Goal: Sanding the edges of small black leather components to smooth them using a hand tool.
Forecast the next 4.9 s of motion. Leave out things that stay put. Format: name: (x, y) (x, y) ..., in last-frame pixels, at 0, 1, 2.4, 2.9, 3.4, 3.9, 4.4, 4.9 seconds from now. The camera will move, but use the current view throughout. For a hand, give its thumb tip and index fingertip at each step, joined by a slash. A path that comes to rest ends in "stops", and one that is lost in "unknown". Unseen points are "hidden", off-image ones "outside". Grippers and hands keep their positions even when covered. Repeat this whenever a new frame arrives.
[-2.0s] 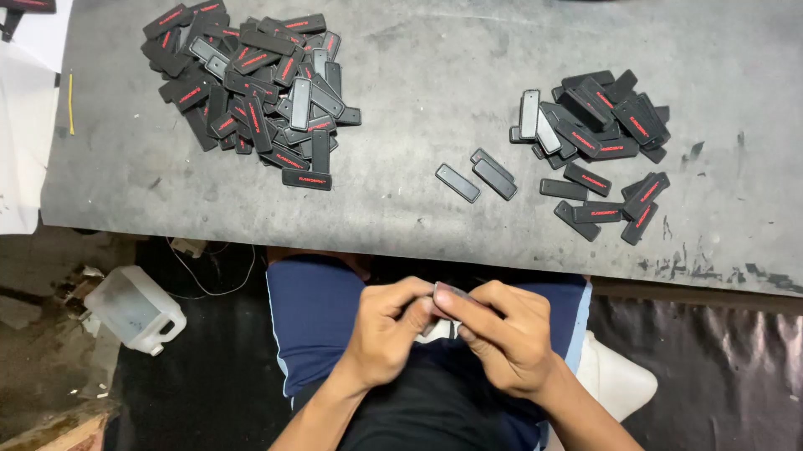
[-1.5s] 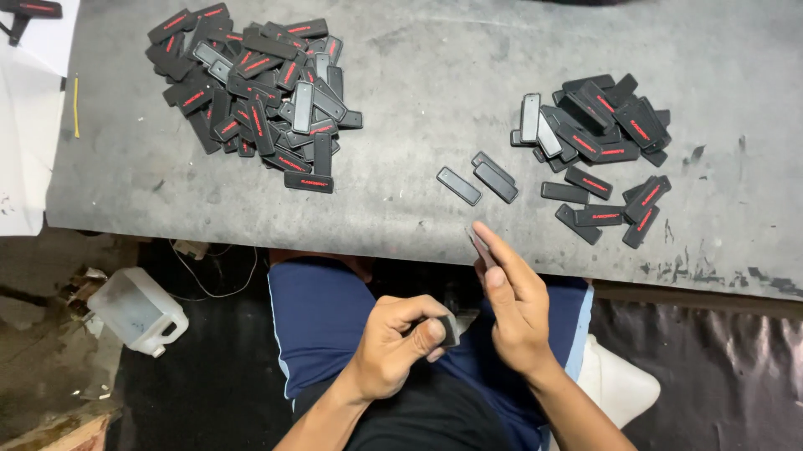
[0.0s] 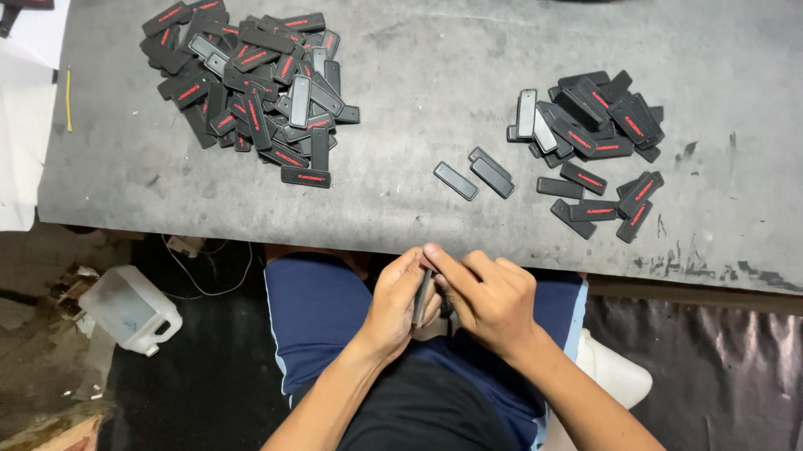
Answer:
folded sandpaper strip: (429, 262) (421, 315) (427, 304) (456, 233) (471, 275) (454, 282) stops
black leather tag with red lettering: (422, 298) (426, 282) (426, 281) (432, 306) (431, 286) (431, 276) (432, 275) (431, 284)
left hand: (422, 260)/(440, 269) (424, 259)/(435, 278) (424, 258)/(439, 276) (432, 265)/(447, 285) (424, 273)/(431, 268) (433, 282)/(442, 275) (428, 279)/(438, 273) (436, 290)/(446, 285)
right hand: (439, 272)/(431, 245) (434, 337)/(415, 314) (440, 317)/(418, 302) (466, 245)/(451, 221) (475, 294)/(467, 262) (457, 302)/(450, 265) stops

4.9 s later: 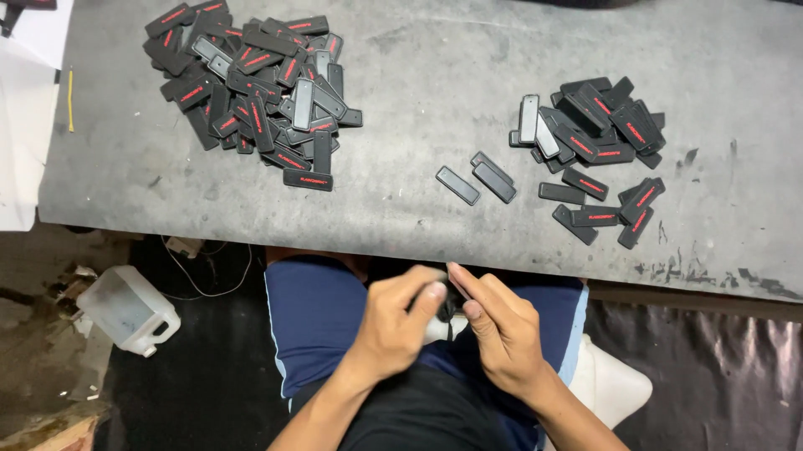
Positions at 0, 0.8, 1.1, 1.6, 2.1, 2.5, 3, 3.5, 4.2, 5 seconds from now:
folded sandpaper strip: (458, 283) (489, 283) (459, 272) (486, 266) (469, 265) (386, 181) (491, 192) (463, 267) (429, 269) (444, 265)
black leather tag with red lettering: (433, 288) (414, 290) (437, 316) (440, 312) (409, 272) (320, 177) (307, 181) stops
black leather tag with red lettering: (458, 185) (458, 185) (458, 185) (458, 185) (458, 185) (458, 185) (469, 188) (414, 253) (424, 277) (423, 299)
left hand: (437, 294)/(447, 289) (408, 286)/(424, 295) (441, 315)/(444, 321) (445, 317)/(446, 313) (415, 273)/(409, 258) (328, 236)/(324, 226) (380, 229)/(384, 221) (409, 223)/(423, 240) (421, 241)/(431, 266) (431, 252)/(436, 277)
right hand: (462, 304)/(450, 267) (471, 312)/(479, 250) (440, 300)/(442, 230) (479, 296)/(472, 236) (445, 277)/(464, 231) (359, 184)/(383, 151) (480, 203)/(503, 163) (438, 285)/(448, 241) (429, 300)/(423, 272) (454, 283)/(444, 252)

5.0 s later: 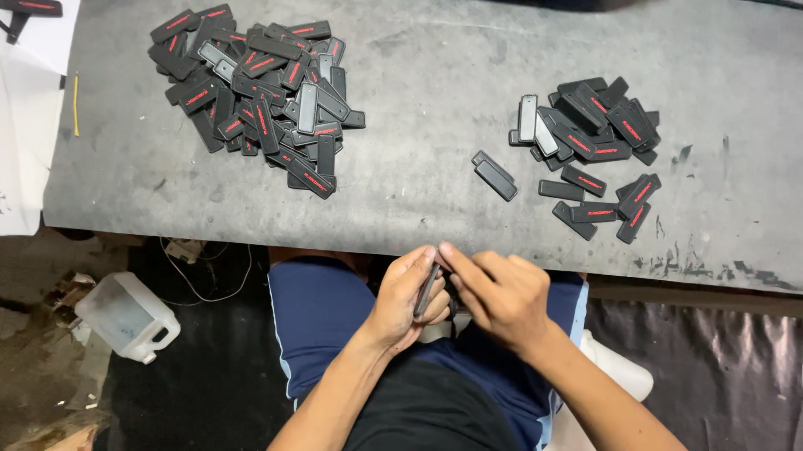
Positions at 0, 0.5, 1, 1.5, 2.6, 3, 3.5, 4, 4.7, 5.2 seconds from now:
folded sandpaper strip: (444, 259) (445, 256) (433, 276) (419, 316) (437, 262) (431, 290) (446, 264) (441, 263) (470, 222) (474, 231)
right hand: (454, 277)/(445, 247) (459, 273)/(446, 243) (448, 301)/(429, 273) (425, 333)/(403, 313) (451, 282)/(438, 253) (441, 317)/(425, 286) (460, 273)/(453, 248) (456, 281)/(443, 251) (438, 256)/(460, 189) (441, 284)/(471, 202)

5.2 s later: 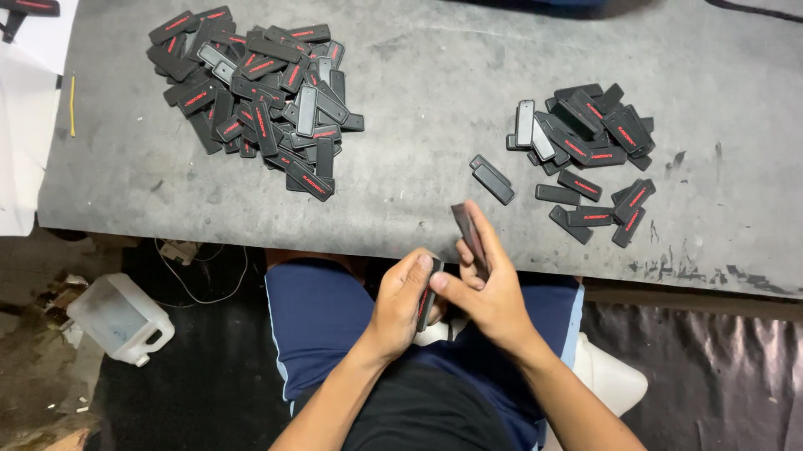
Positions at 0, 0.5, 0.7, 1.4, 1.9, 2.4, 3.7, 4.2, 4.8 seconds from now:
folded sandpaper strip: (469, 236) (475, 271) (452, 275) (450, 276) (453, 279) (451, 281) (445, 279) (482, 298) (441, 264)
black leather tag with red lettering: (429, 294) (430, 281) (428, 291) (419, 281) (420, 276) (418, 279) (429, 301) (435, 279) (427, 298)
left hand: (423, 260)/(436, 282) (430, 276)/(440, 268) (447, 292)/(456, 286) (433, 281)/(437, 274) (429, 275)/(437, 271) (429, 278)/(437, 273) (445, 309)/(440, 307) (424, 273)/(424, 270) (425, 259)/(440, 281)
right hand: (436, 287)/(466, 207) (476, 290)/(467, 255) (461, 296)/(450, 266) (458, 299)/(444, 265) (460, 300)/(445, 266) (458, 304)/(446, 269) (461, 300)/(440, 267) (457, 312)/(483, 256) (449, 279)/(437, 248)

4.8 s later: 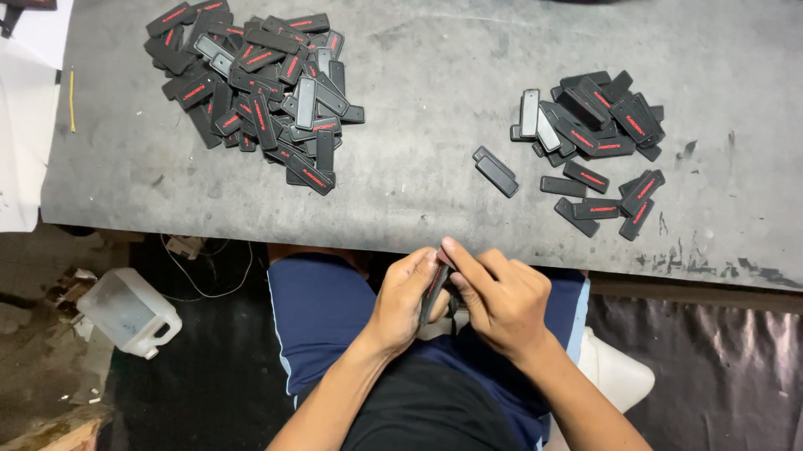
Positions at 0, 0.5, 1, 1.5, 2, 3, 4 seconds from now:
folded sandpaper strip: (447, 258) (440, 269) (434, 296) (427, 313) (422, 312) (452, 245) (453, 273)
left hand: (430, 252)/(446, 275) (428, 254)/(439, 276) (431, 257)/(444, 278) (431, 256)/(435, 281) (432, 253)/(437, 279) (432, 252)/(436, 285) (446, 286)/(454, 278)
right hand: (455, 274)/(442, 242) (453, 287)/(440, 257) (445, 303)/(430, 282) (428, 326)/(412, 309) (426, 325)/(412, 308) (462, 259)/(450, 230) (460, 292)/(447, 262)

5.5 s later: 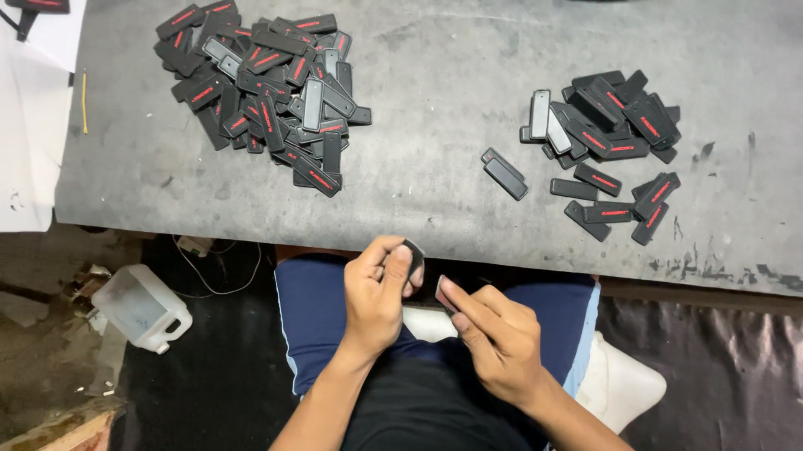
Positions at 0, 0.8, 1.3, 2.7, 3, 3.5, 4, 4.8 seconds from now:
folded sandpaper strip: (445, 293) (441, 291) (489, 296) (472, 266) (472, 262) (480, 259) (536, 198) (488, 257)
black leather tag with red lettering: (409, 259) (421, 283) (409, 281) (458, 290) (463, 297) (448, 289) (313, 136) (320, 149)
black leather tag with red lettering: (506, 178) (506, 178) (506, 178) (506, 178) (506, 178) (506, 178) (506, 178) (452, 238)
left hand: (408, 253)/(419, 257) (433, 281)/(433, 283) (412, 275)/(420, 282) (456, 296)/(462, 279) (462, 302)/(468, 291) (461, 296)/(452, 282) (307, 140)/(278, 113) (432, 207)/(458, 230)
right hand: (450, 315)/(443, 285) (446, 310)/(439, 275) (471, 316)/(479, 259) (476, 290)/(464, 237) (483, 281)/(464, 240) (485, 277)/(467, 237) (511, 205)/(552, 164) (468, 274)/(481, 226)

